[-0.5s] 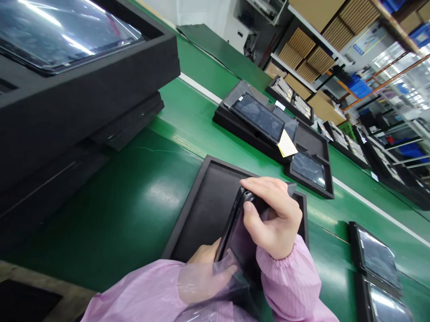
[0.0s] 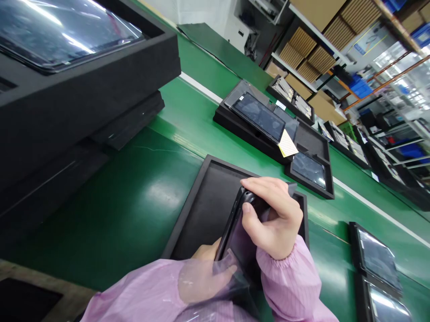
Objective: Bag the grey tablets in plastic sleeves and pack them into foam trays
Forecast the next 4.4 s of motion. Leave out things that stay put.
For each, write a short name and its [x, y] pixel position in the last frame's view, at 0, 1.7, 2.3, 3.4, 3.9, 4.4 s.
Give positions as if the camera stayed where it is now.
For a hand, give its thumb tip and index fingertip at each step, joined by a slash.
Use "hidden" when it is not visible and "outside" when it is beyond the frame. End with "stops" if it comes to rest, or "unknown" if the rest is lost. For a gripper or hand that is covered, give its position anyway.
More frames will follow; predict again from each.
grey tablet: [243, 237] [251, 218] [241, 227] hidden hidden [228, 220]
grey tablet: [228, 225] [226, 206] [213, 228] hidden hidden hidden
clear plastic sleeve: [212, 284] [203, 261] [243, 227] hidden hidden [229, 222]
left hand: [231, 264]/[234, 251] [238, 258]/[236, 244] [233, 244]/[230, 223] unknown
right hand: [248, 199]/[238, 190] outside [283, 224]/[300, 204] [289, 149]/[291, 146] [292, 145]/[292, 143] [294, 143]/[294, 143]

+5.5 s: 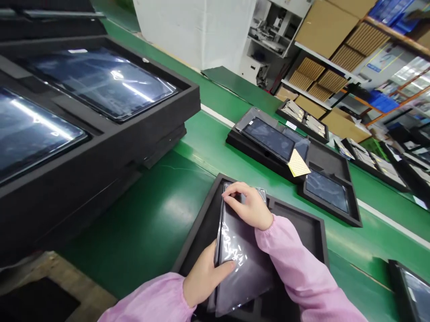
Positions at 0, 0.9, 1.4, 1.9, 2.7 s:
grey tablet: [243, 255] [237, 247] [238, 249] [244, 249] [304, 277]
clear plastic sleeve: [243, 255] [237, 247] [238, 249] [244, 249] [303, 279]
right hand: [225, 193]/[222, 197] [229, 187]/[224, 190] [229, 187]/[224, 190] [249, 179]/[256, 170] [333, 295]/[307, 278]

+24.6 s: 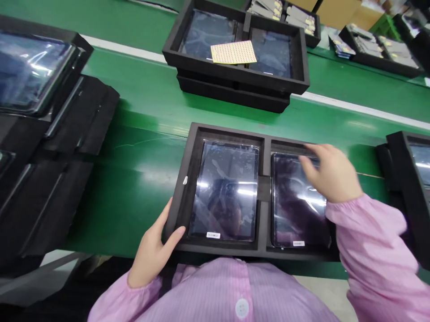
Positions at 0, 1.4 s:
clear plastic sleeve: [226, 190] [233, 220]
left hand: [184, 221]/[175, 199] [188, 211]/[156, 187]
right hand: [297, 160]/[296, 150] [275, 202]/[284, 201]

